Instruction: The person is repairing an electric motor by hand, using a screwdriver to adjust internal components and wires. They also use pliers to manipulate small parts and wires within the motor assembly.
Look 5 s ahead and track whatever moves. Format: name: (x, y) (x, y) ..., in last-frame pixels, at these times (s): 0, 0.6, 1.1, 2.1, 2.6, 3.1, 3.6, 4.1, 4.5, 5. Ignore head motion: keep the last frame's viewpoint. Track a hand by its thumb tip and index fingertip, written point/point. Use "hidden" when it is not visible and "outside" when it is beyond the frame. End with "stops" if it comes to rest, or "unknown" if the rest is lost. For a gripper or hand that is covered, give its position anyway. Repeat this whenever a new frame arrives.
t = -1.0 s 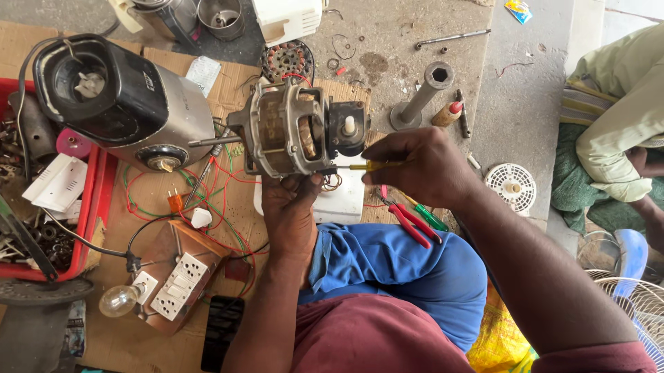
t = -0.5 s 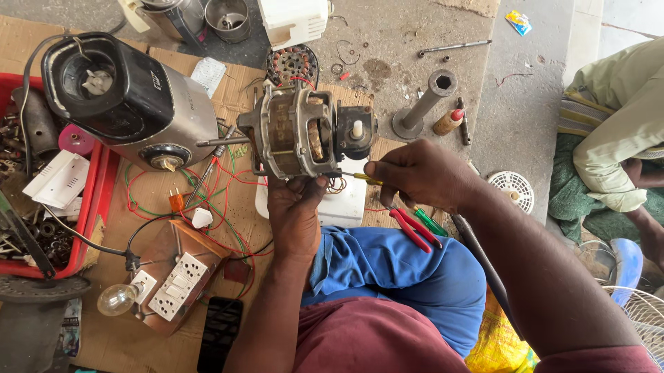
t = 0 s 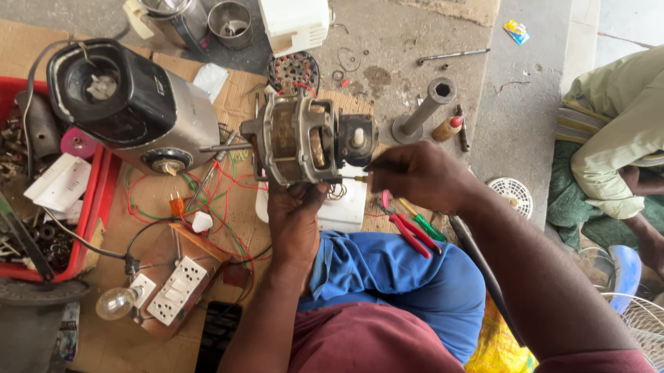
metal electric fan motor with black gearbox: (304, 140) (302, 136) (314, 144) (314, 128) (311, 134) stops
yellow-handled screwdriver: (369, 179) (369, 177) (378, 177) (384, 180) (383, 177) (377, 171) (375, 175) (373, 173) (377, 178) (385, 183)
left hand: (325, 187)/(297, 153) (324, 184)/(310, 160) (273, 168)/(259, 151) (308, 83)/(294, 87) (323, 180)/(276, 97) (328, 186)/(273, 120) (331, 180)/(273, 121) (327, 179)/(271, 121) (319, 172)/(272, 121) (316, 165)/(273, 118)
right hand: (371, 190)/(374, 182) (367, 177)/(370, 183) (377, 186)/(372, 170) (395, 192)/(379, 178) (383, 187)/(380, 182) (378, 182)/(372, 167) (378, 182)/(381, 186) (382, 171)/(377, 177) (379, 177)/(398, 201) (380, 196)/(388, 180)

